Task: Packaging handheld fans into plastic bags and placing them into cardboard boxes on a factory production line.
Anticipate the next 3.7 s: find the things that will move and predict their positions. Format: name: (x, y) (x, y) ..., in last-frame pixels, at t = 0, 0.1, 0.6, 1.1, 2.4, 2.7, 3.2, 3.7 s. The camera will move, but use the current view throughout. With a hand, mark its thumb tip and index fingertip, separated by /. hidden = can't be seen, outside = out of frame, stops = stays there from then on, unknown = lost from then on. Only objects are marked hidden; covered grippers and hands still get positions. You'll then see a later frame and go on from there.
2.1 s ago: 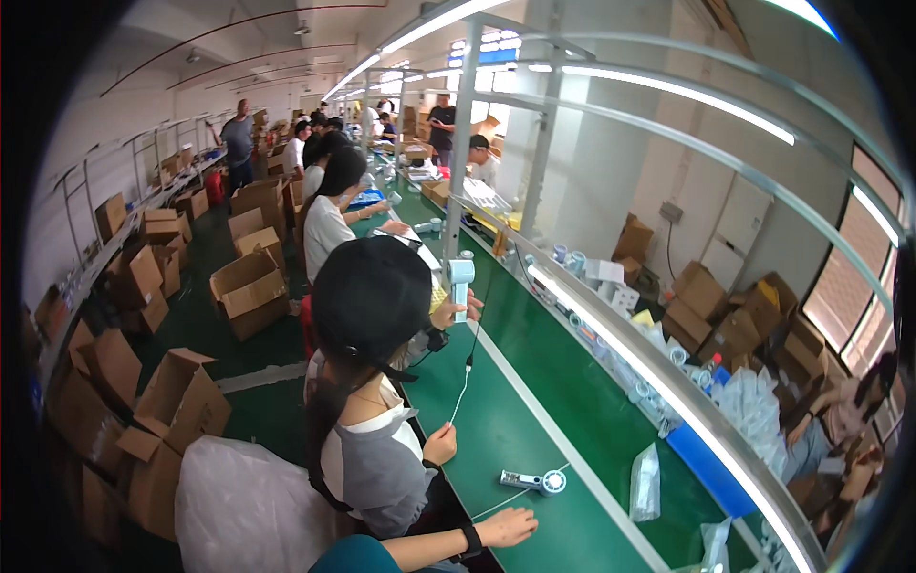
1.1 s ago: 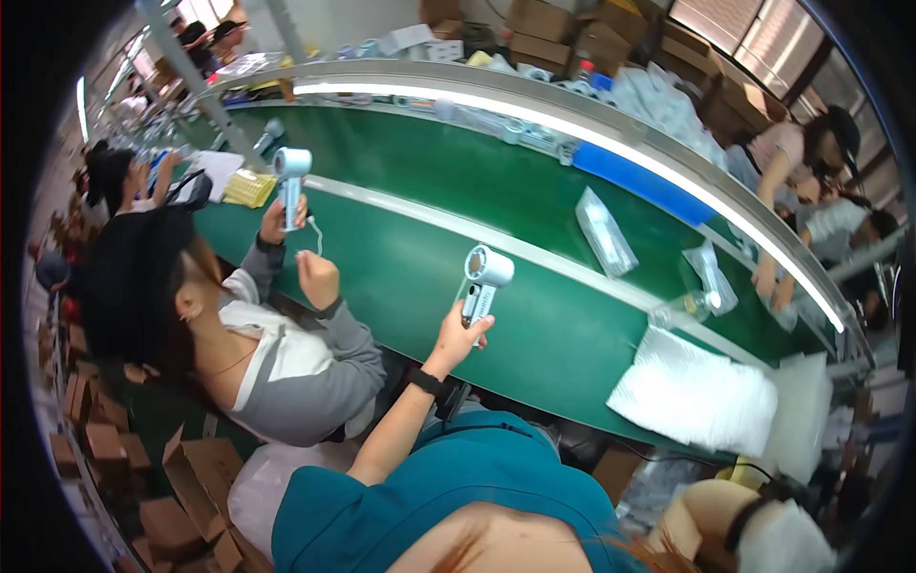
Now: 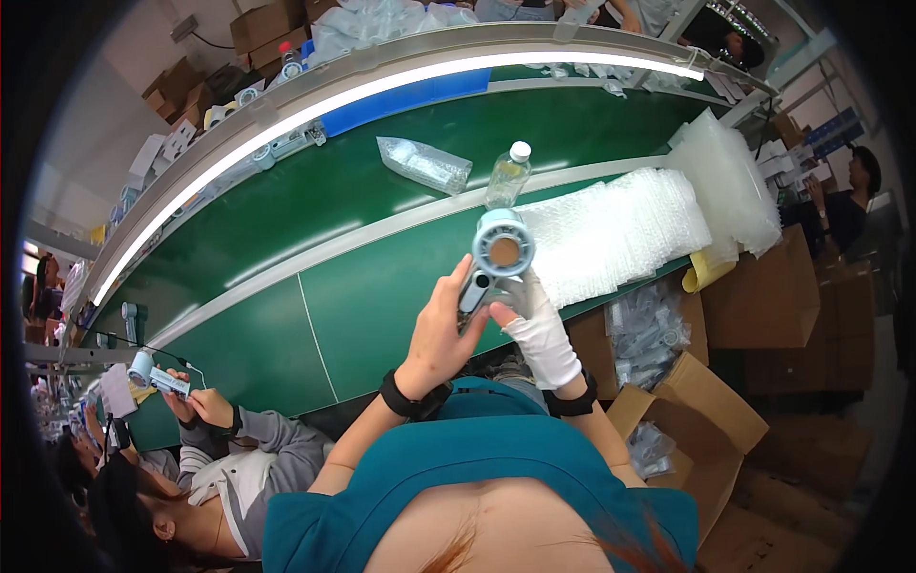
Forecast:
light blue handheld fan: (494, 262) (526, 255) (571, 260) (527, 301) (453, 267) (391, 210) (356, 165) (356, 165)
light blue handheld fan: (157, 375) (157, 375) (157, 375) (157, 375) (157, 375) (157, 375) (284, 324) (357, 330)
bubble wrap bag: hidden hidden (504, 262) (457, 282) (437, 263) (390, 202) (354, 163) (354, 163)
left hand: (490, 320)/(470, 263) (508, 322)/(499, 259) (509, 313)/(515, 293) (473, 327)/(476, 316) (416, 307)/(410, 308) (367, 333)/(353, 321) (317, 330)/(279, 312) (389, 321)/(370, 314)
right hand: (489, 307)/(512, 253) (500, 295)/(516, 258) (588, 268)/(578, 250) (530, 316)/(535, 294) (438, 311)/(423, 276) (377, 273)/(364, 226) (411, 282)/(405, 276) (424, 290)/(424, 252)

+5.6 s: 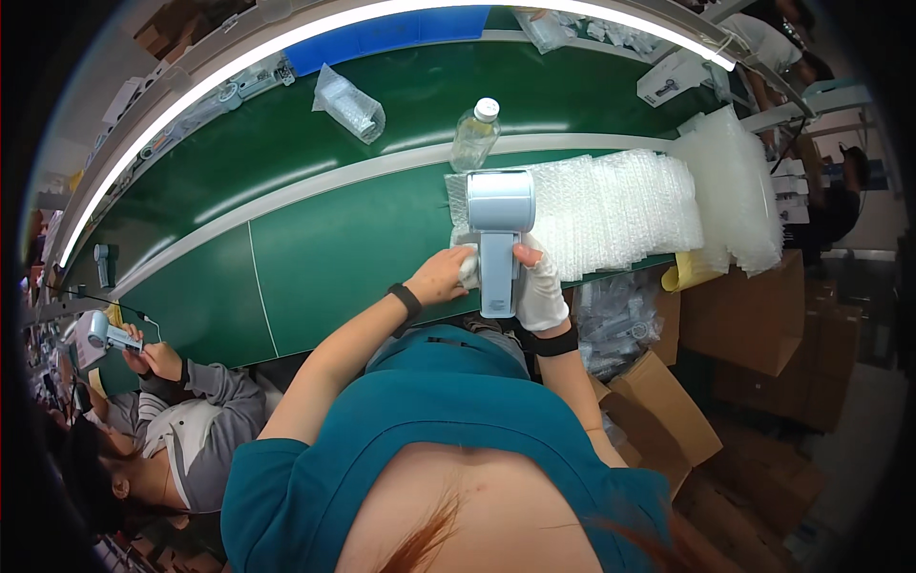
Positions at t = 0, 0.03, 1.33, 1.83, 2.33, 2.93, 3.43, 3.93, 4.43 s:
light blue handheld fan: (498, 233) (499, 235) (388, 320) (373, 336) (329, 353) (264, 398) (238, 413) (232, 433) (247, 427)
bubble wrap bag: (461, 219) (459, 221) (387, 233) stops
left hand: (469, 288)/(477, 265) (463, 289)/(472, 266) (436, 343)/(401, 268) (427, 347)/(397, 291) (366, 339)/(353, 285) (244, 344)/(272, 319) (240, 376)/(246, 365) (231, 402)/(258, 363) (252, 389)/(274, 346)
right hand: (524, 238)/(487, 218) (524, 243)/(489, 221) (429, 343)/(402, 285) (427, 355)/(397, 298) (399, 356)/(373, 297) (323, 379)/(316, 365) (302, 406)/(299, 370) (298, 428)/(282, 376) (306, 419)/(299, 381)

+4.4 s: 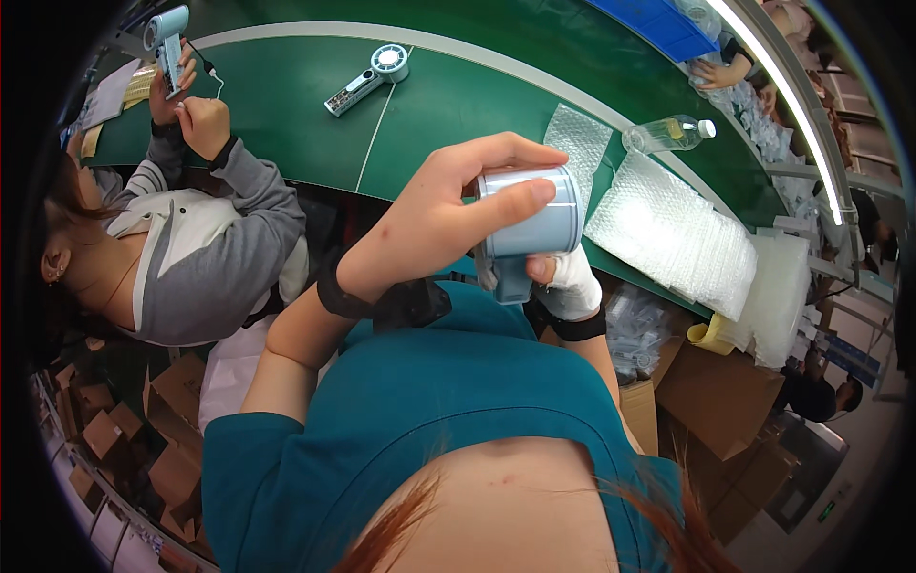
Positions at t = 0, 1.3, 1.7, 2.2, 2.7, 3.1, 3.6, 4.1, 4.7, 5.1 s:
light blue handheld fan: (524, 228) (518, 206) (500, 150) (471, 115) (478, 121) (477, 113) (493, 114) (514, 111) (542, 143) (578, 178)
clear plastic bottle with white cap: (668, 135) (668, 135) (668, 135) (668, 137) (662, 134) (689, 139) (706, 140) (671, 139) stops
left hand: (536, 188)/(559, 166) (489, 136)/(520, 131) (519, 189)/(513, 151) (492, 153)/(474, 109) (497, 161)/(472, 120) (494, 147)/(471, 111) (511, 152)/(493, 112) (528, 152)/(504, 114) (548, 198)/(542, 149) (568, 252)/(565, 185)
right hand: (530, 267)/(493, 221) (529, 222)/(486, 205) (550, 162)/(537, 124) (684, 129)/(715, 127) (665, 120)/(698, 122) (717, 148)/(743, 174) (727, 168)/(725, 168) (681, 134)/(711, 130) (542, 208)/(583, 146) (580, 224)/(631, 209)

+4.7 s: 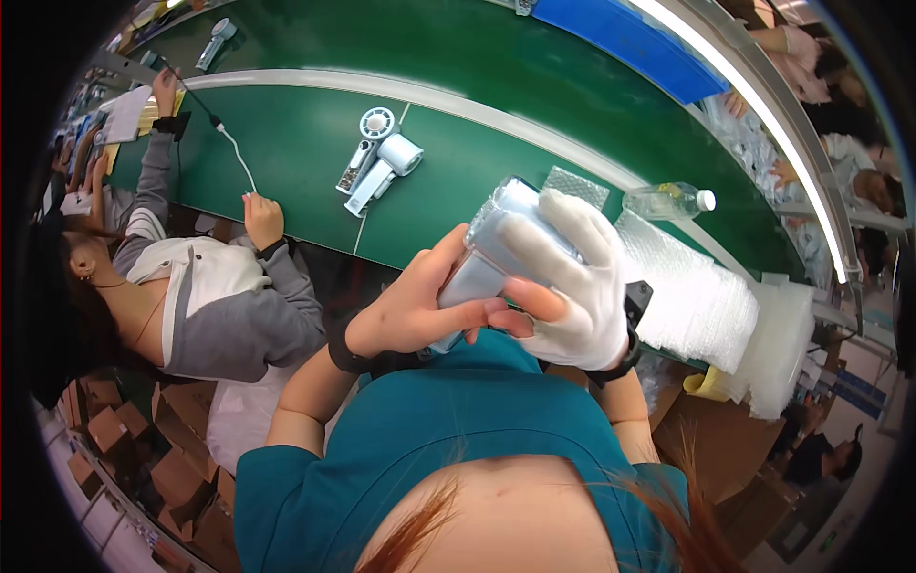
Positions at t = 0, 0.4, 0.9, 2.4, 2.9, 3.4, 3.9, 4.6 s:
light blue handheld fan: (490, 251) (519, 289) (537, 324) (700, 401) (720, 404) (729, 394) (728, 395) (711, 403)
left hand: (494, 302)/(502, 244) (507, 354)/(518, 284) (510, 380)/(527, 311) (693, 421)/(698, 394) (713, 423)/(716, 398) (724, 415)/(724, 391) (717, 419)/(722, 392) (698, 424)/(709, 396)
right hand: (487, 313)/(505, 278) (514, 336)/(549, 338) (519, 354)/(594, 348) (708, 382)/(711, 381) (713, 379)/(713, 379) (712, 380)/(712, 380) (736, 437)/(738, 437) (733, 433)/(735, 431)

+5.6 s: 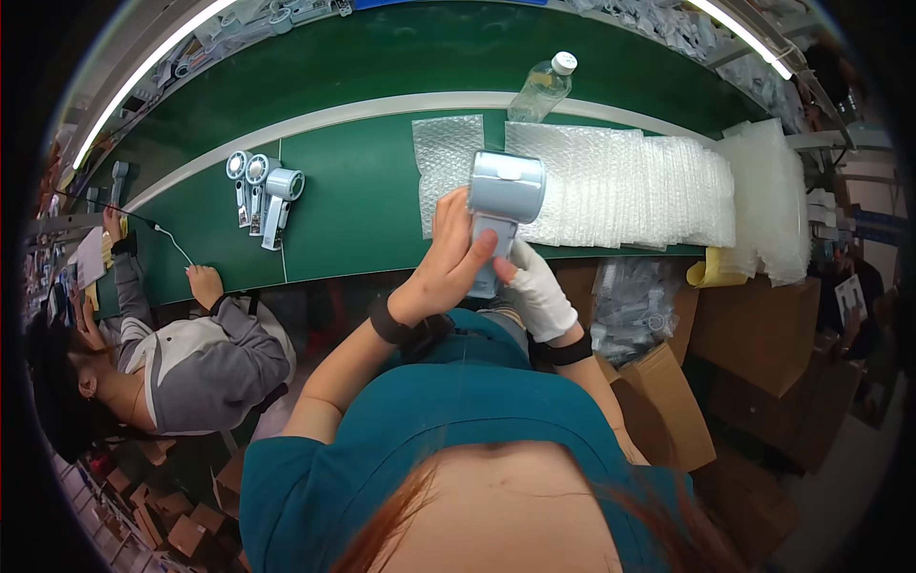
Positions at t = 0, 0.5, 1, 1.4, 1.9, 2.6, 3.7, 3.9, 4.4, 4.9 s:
light blue handheld fan: (501, 212) (493, 251) (473, 245) (478, 252) (474, 244) (454, 210) hidden hidden hidden hidden
light blue handheld fan: (279, 205) (279, 205) (279, 205) (279, 205) (279, 205) (279, 205) (366, 193) (503, 218) (638, 234) (612, 244)
bubble wrap bag: (447, 169) (440, 174) (426, 184) (421, 190) (421, 188) (430, 185) hidden hidden hidden hidden
bubble wrap bag: hidden hidden hidden hidden hidden hidden (553, 168) (553, 168) (530, 180) (445, 176)
left hand: (496, 235)/(487, 198) (457, 218)/(453, 219) (443, 219)/(440, 222) (446, 221)/(443, 221) (461, 240)/(459, 236) (463, 241)/(458, 236) (372, 208)/(372, 207) (489, 212)/(509, 235) (524, 243)/(537, 210) (453, 239)/(457, 226)
right hand: (504, 254)/(490, 229) (479, 286)/(499, 276) (474, 276)/(490, 263) (474, 284)/(490, 270) (475, 279)/(491, 273) (463, 252)/(472, 238) (591, 461)/(590, 450) (624, 368)/(616, 359) (611, 260)/(630, 230) (649, 272)/(663, 230)

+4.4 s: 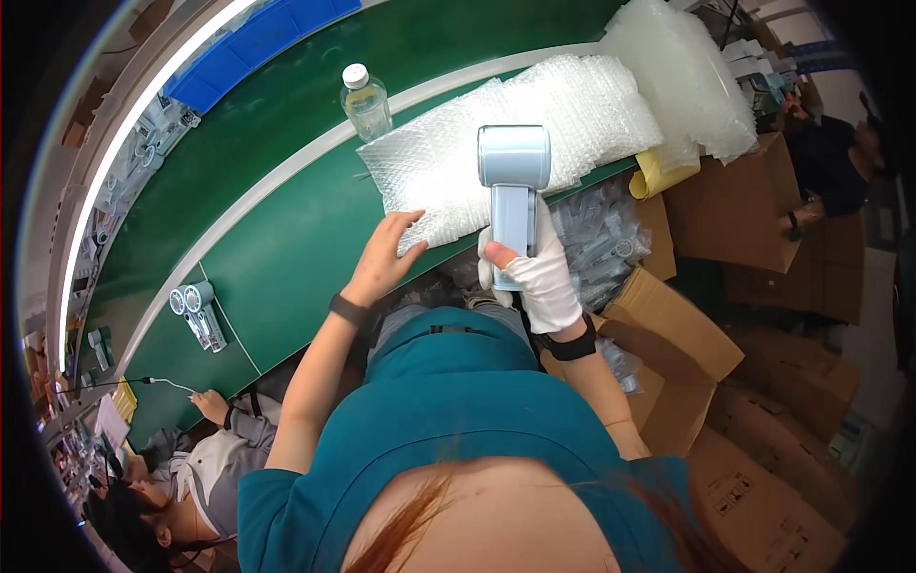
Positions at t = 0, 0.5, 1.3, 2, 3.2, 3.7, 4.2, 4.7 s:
light blue handheld fan: (512, 198) (480, 228) (345, 257) (308, 206) (248, 97) stops
light blue handheld fan: (203, 312) (203, 312) (203, 312) (203, 312) (299, 257) (432, 227) (457, 253) (439, 267)
bubble wrap bag: (401, 189) (340, 217) (295, 208) (298, 208) (244, 99) stops
bubble wrap bag: hidden hidden hidden hidden (404, 174) (404, 174) (410, 195) (373, 208)
left hand: (423, 251)/(423, 212) (374, 269)/(372, 255) (322, 265)/(317, 264) (274, 264)/(274, 260) (327, 283)/(304, 264) (412, 279)/(401, 232) (420, 252)/(413, 246) (410, 248)/(410, 241)
right hand: (486, 244)/(506, 195) (540, 233)/(518, 190) (336, 274)/(347, 282) (298, 249)/(291, 228) (308, 312)/(306, 279) (418, 258)/(424, 217) (470, 264)/(465, 233) (440, 287)/(451, 256)

